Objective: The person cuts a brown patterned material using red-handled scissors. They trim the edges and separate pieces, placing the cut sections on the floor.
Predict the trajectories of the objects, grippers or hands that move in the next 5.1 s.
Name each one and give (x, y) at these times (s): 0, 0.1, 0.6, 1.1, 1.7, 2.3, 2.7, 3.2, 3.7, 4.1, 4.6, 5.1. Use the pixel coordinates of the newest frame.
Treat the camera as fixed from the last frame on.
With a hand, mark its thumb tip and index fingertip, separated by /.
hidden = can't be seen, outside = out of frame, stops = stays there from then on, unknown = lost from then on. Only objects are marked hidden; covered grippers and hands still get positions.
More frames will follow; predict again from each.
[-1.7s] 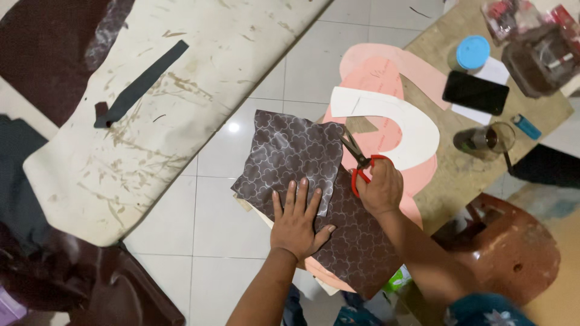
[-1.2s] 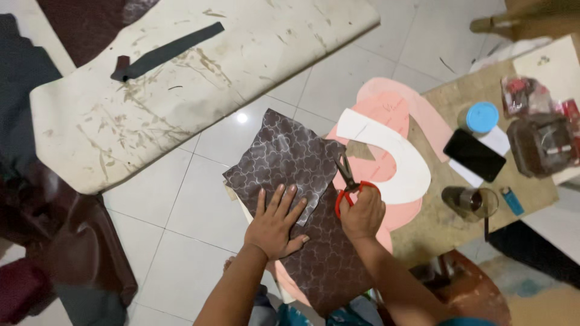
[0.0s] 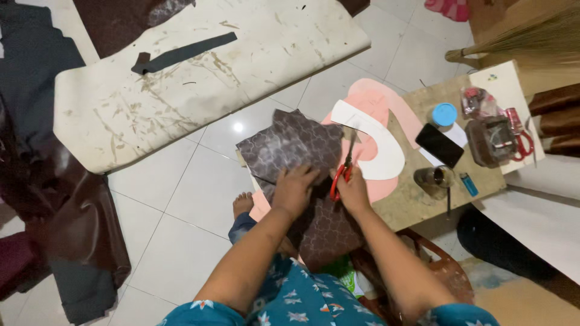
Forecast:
red-handled scissors: (346, 166) (350, 172) (397, 158) (393, 167) (398, 210) (395, 222) (391, 238) (395, 232) (382, 228) (383, 223) (409, 124) outside
small square of brown patterned leather: (297, 152) (315, 162) (365, 156) (362, 159) (406, 172) stops
long brown patterned leather sheet: (322, 226) (322, 226) (304, 194) (305, 189) (301, 187) (313, 204) (339, 218) (372, 200) (346, 184) (339, 169) (311, 159) (356, 119)
left hand: (311, 186)/(319, 167) (323, 200)/(331, 181) (278, 193)/(247, 180) (277, 169)/(253, 169) (305, 210)/(268, 220) (323, 224)/(325, 226) (324, 250)/(329, 237) (371, 323)/(385, 275) (330, 282)/(343, 242) (345, 277)/(371, 262) (280, 325)/(295, 254) (291, 256)/(281, 229)
right hand: (328, 166)/(337, 166) (328, 173)/(334, 170) (388, 163)/(399, 158) (385, 176)/(399, 168) (393, 216)/(402, 201) (383, 231)/(394, 218) (371, 232)/(366, 223) (376, 230)/(368, 219) (360, 233)/(352, 217) (355, 231)/(352, 217) (400, 143)/(396, 142) (463, 31)/(465, 6)

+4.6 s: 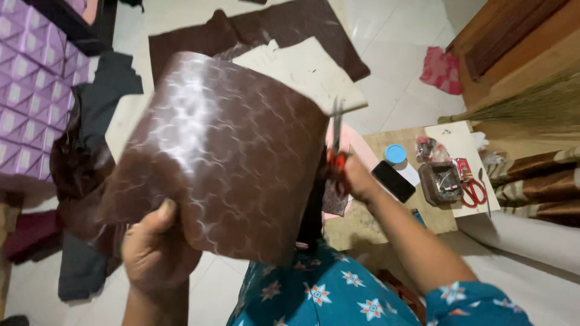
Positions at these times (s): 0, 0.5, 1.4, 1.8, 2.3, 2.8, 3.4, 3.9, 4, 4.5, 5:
red-handled scissors: (336, 152) (375, 71) (350, 92) (325, 163) (337, 163) (373, 183) (395, 124) (365, 91) (334, 101) (319, 141) (329, 123)
long brown patterned leather sheet: (240, 154) (286, 138) (289, 179) (291, 185) (300, 183) (315, 161) (297, 147) (295, 161) (270, 164) (269, 182) (305, 185)
left hand: (161, 206)/(184, 177) (214, 218)/(215, 202) (271, 221)/(284, 231) (258, 220)/(264, 216) (249, 210)/(255, 205) (257, 180)/(262, 174) (216, 185)/(223, 183) (176, 205)/(197, 193) (169, 205)/(190, 189) (202, 224)/(227, 219) (272, 203)/(286, 233)
right hand: (328, 165)/(328, 165) (371, 92)/(373, 77) (350, 107)/(354, 92) (330, 171)/(330, 158) (334, 180)/(333, 169) (354, 178)/(361, 195) (375, 127)/(384, 119) (365, 111)/(365, 99) (341, 123)/(338, 110) (333, 154)/(330, 145) (338, 136)/(337, 122)

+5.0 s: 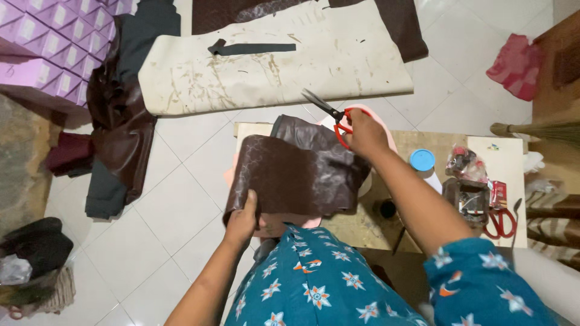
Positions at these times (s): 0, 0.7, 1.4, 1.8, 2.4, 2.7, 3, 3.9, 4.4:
red-handled scissors: (338, 116) (329, 182) (323, 167) (325, 170) (326, 149) (318, 187) (312, 196) (315, 195) (306, 185)
long brown patterned leather sheet: (295, 177) (304, 160) (283, 173) (286, 172) (267, 162) (290, 181) (291, 176) (291, 180) (287, 176)
left hand: (255, 188)/(264, 219) (269, 178)/(296, 187) (232, 185)/(255, 188) (257, 191)/(268, 201) (250, 202)/(259, 199) (261, 207)/(277, 227) (261, 205)/(280, 221) (266, 217)/(260, 213) (257, 202)/(260, 203)
right hand: (344, 132)/(348, 116) (302, 178)/(305, 183) (304, 173)/(321, 170) (315, 164)/(332, 153) (303, 150)/(318, 141) (309, 187)/(319, 175) (313, 197)/(315, 187) (321, 203)/(319, 192) (312, 194)/(311, 179)

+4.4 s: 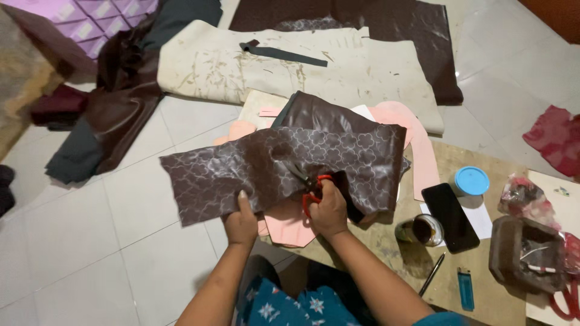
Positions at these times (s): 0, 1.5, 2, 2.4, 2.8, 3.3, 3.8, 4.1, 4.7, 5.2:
red-handled scissors: (311, 185) (320, 269) (328, 263) (368, 218) (368, 210) (323, 298) (301, 277) (296, 273) (293, 271) (294, 276)
long brown patterned leather sheet: (290, 168) (302, 202) (300, 203) (303, 205) (307, 195) (308, 197) (307, 199) (308, 199) (309, 198) (313, 196)
left hand: (244, 189)/(247, 196) (262, 244)/(263, 240) (248, 246)/(253, 249) (253, 252)/(257, 254) (274, 246)/(280, 250) (270, 250)/(275, 252) (270, 253)/(275, 253) (270, 255)/(278, 259) (274, 256)/(280, 261) (275, 257)/(283, 265)
right hand: (315, 199)/(320, 178) (314, 288)/(334, 278) (320, 281)/(333, 271) (356, 212)/(352, 226) (354, 212)/(366, 215) (324, 315)/(326, 315) (306, 284)/(293, 296) (301, 282)/(290, 289) (295, 280)/(288, 293) (303, 281)/(290, 296)

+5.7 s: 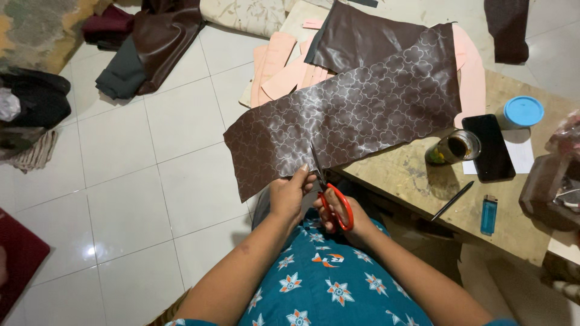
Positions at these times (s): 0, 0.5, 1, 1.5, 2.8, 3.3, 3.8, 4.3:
red-handled scissors: (324, 186) (324, 184) (328, 181) (328, 181) (330, 177) (325, 162) stops
left hand: (305, 167)/(310, 173) (294, 162)/(302, 166) (301, 164)/(309, 179) (303, 167)/(310, 180) (291, 165)/(298, 165) (293, 165)/(295, 159) (291, 167)/(295, 162) (279, 165)/(282, 162)
right hand: (331, 189)/(317, 207) (332, 189)/(319, 207) (335, 174)/(314, 190) (333, 178)/(315, 195) (337, 178)/(328, 196) (328, 159)/(318, 181) (332, 161)/(322, 182) (332, 164)/(326, 183)

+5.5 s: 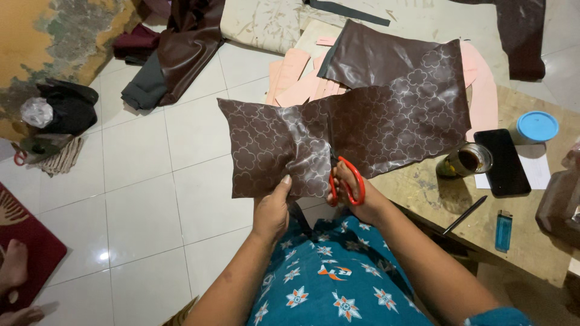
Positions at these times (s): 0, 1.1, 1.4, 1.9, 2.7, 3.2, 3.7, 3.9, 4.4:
red-handled scissors: (336, 163) (333, 160) (338, 151) (338, 150) (336, 151) (342, 146) (340, 146) (338, 145) (334, 145)
right hand: (343, 161)/(333, 181) (340, 161)/(327, 182) (345, 147)/(337, 174) (349, 149)/(333, 169) (342, 150)/(331, 168) (347, 140)/(339, 159) (341, 140)/(336, 160) (340, 142)/(334, 161) (334, 141)/(317, 145)

